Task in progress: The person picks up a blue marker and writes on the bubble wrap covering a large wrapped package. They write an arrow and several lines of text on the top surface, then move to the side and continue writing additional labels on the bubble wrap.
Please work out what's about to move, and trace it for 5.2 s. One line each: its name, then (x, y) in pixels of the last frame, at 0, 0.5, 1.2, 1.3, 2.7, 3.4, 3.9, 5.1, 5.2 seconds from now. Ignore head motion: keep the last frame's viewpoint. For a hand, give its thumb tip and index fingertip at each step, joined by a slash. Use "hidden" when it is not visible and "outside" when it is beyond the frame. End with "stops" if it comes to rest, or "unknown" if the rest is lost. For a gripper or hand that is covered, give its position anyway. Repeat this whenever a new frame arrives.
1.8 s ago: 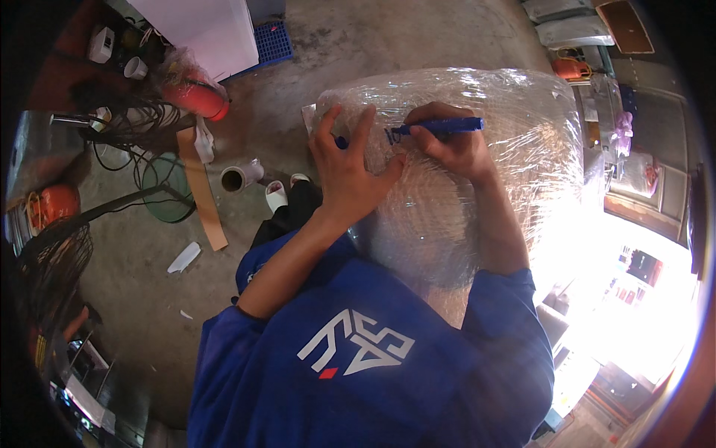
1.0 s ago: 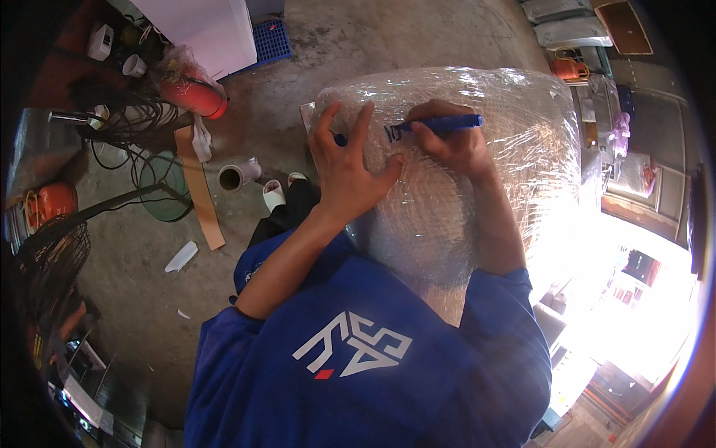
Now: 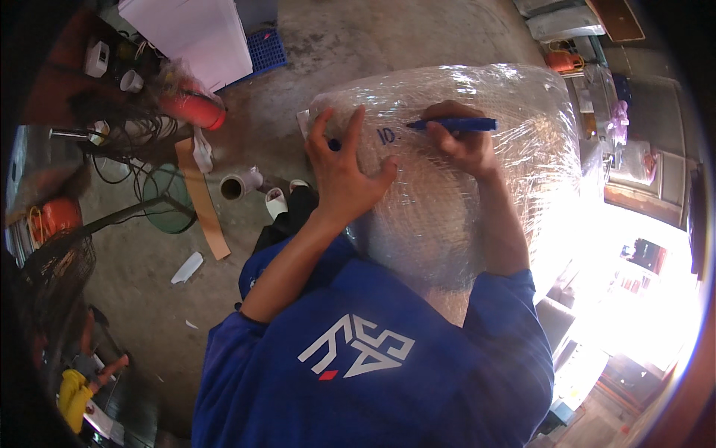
blue marker: (453, 124) (444, 124) (448, 127) (449, 123) (472, 124) (465, 124) (464, 130) (482, 113) (480, 112)
right hand: (430, 127)/(427, 115) (419, 129)/(418, 117) (423, 128)/(423, 119) (423, 127)/(423, 117) (448, 127)/(445, 118) (443, 126)/(441, 115) (438, 135)/(438, 122) (463, 106)/(458, 101) (462, 104)/(456, 97)

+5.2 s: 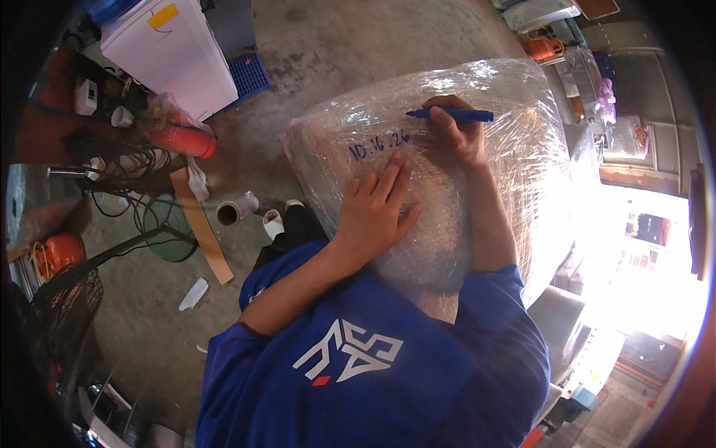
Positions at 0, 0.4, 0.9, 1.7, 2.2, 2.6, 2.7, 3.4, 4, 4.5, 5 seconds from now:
blue marker: (451, 114) (453, 113) (461, 144) (419, 162) (423, 162) (439, 153) (434, 156) (438, 152) (439, 154) (440, 153) (450, 133)
left hand: (411, 206)/(404, 166) (394, 215)/(386, 180) (370, 228)/(361, 196) (370, 226)/(370, 192) stops
right hand: (431, 110)/(426, 103) (439, 102)/(429, 92) (431, 137)/(431, 116) (392, 168)/(390, 155) (394, 173)/(393, 161) (406, 159)/(404, 150) (407, 160)/(405, 150) (409, 161)/(408, 150) (411, 158)/(410, 151) (413, 152)/(413, 142) (436, 125)/(422, 114)

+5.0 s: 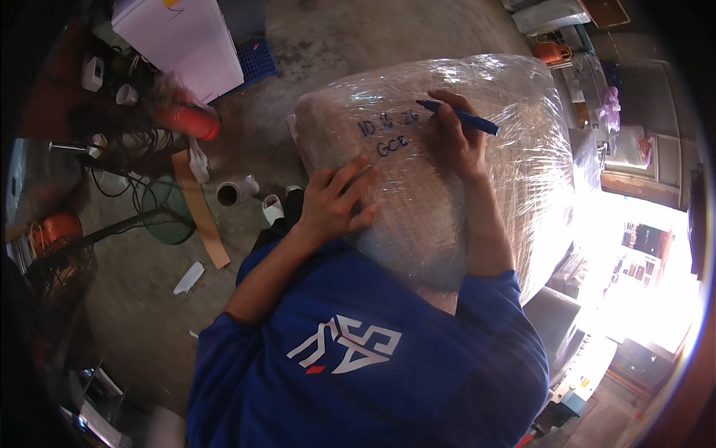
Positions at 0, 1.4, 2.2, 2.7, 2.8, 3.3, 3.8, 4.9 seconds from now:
blue marker: (459, 116) (438, 167) (435, 171) (442, 164) (441, 164) (458, 160) stops
right hand: (445, 107)/(431, 97) (411, 170)/(409, 157) (408, 177)/(406, 164) (418, 169)/(415, 157) (416, 169)/(412, 157) (433, 166)/(429, 156) (435, 167)/(433, 155) (439, 160)/(436, 150)

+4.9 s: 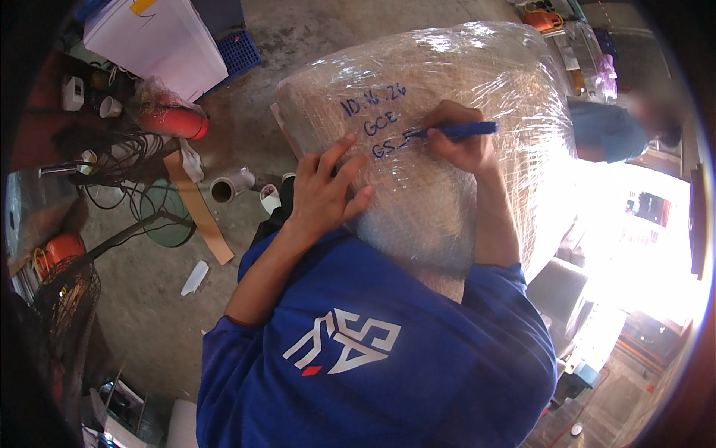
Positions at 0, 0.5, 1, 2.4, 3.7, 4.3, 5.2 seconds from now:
blue marker: (453, 131) (458, 126) (472, 111) (441, 177) (439, 162) (438, 162) (443, 170)
left hand: (366, 187)/(362, 159) (365, 186)/(363, 158) (365, 186)/(363, 156) (379, 210)/(378, 193) (375, 201)/(384, 186) (376, 199)/(384, 185) (375, 202)/(378, 188)
right hand: (432, 135)/(428, 124) (434, 131)/(435, 122) (454, 104)/(447, 101) (413, 179)/(412, 165) (413, 168)/(409, 153) (414, 168)/(410, 151) (418, 175)/(415, 158)

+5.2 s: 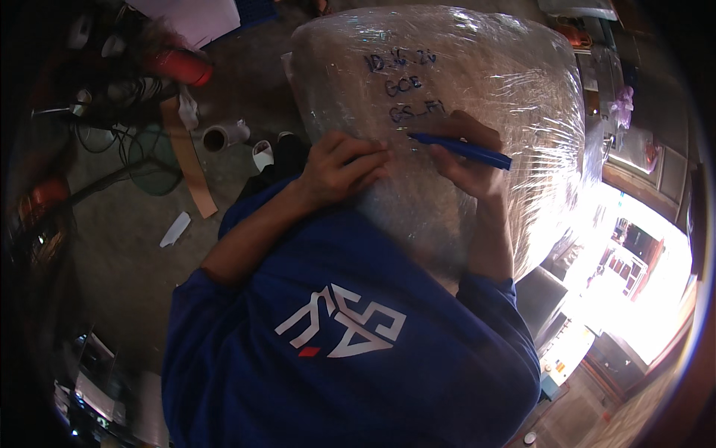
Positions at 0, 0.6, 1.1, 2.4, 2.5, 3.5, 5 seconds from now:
blue marker: (461, 149) (448, 145) (446, 150) (456, 147) (458, 147) (466, 145) (488, 136)
right hand: (433, 149)/(433, 130) (422, 147)/(421, 128) (420, 150)/(420, 134) (425, 147)/(431, 134) (425, 147)/(431, 134) (438, 141)/(442, 130) (458, 131)/(462, 124)

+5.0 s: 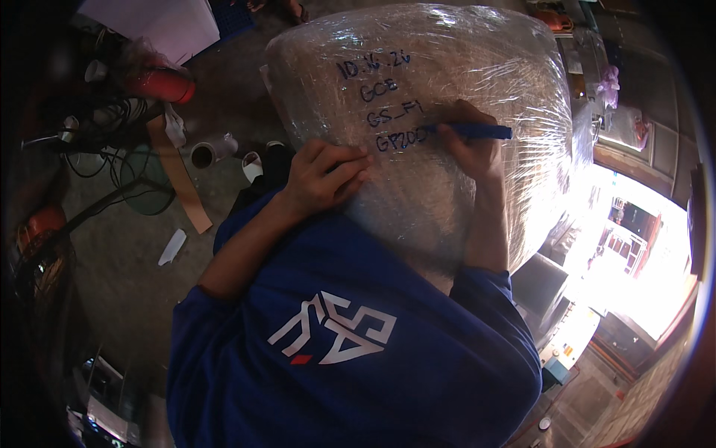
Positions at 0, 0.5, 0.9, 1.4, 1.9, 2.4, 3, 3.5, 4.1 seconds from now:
blue marker: (470, 131) (496, 128) (474, 131) (472, 131) (473, 133) (477, 138) (508, 118) (492, 126) (485, 131)
left hand: (360, 170)/(366, 162) (418, 207)/(426, 183) (419, 205)/(431, 170) (420, 204)/(433, 169) (422, 205)/(431, 174) (422, 205)/(432, 174) (430, 203)/(440, 168) (436, 202)/(447, 164) (435, 202)/(449, 163)
right hand: (439, 129)/(443, 122) (469, 121)/(468, 109) (448, 132)/(448, 117) (445, 132)/(445, 115) (446, 136)/(447, 120) (448, 141)/(448, 128) (481, 113)/(482, 101) (468, 126)/(468, 114) (459, 134)/(458, 121)

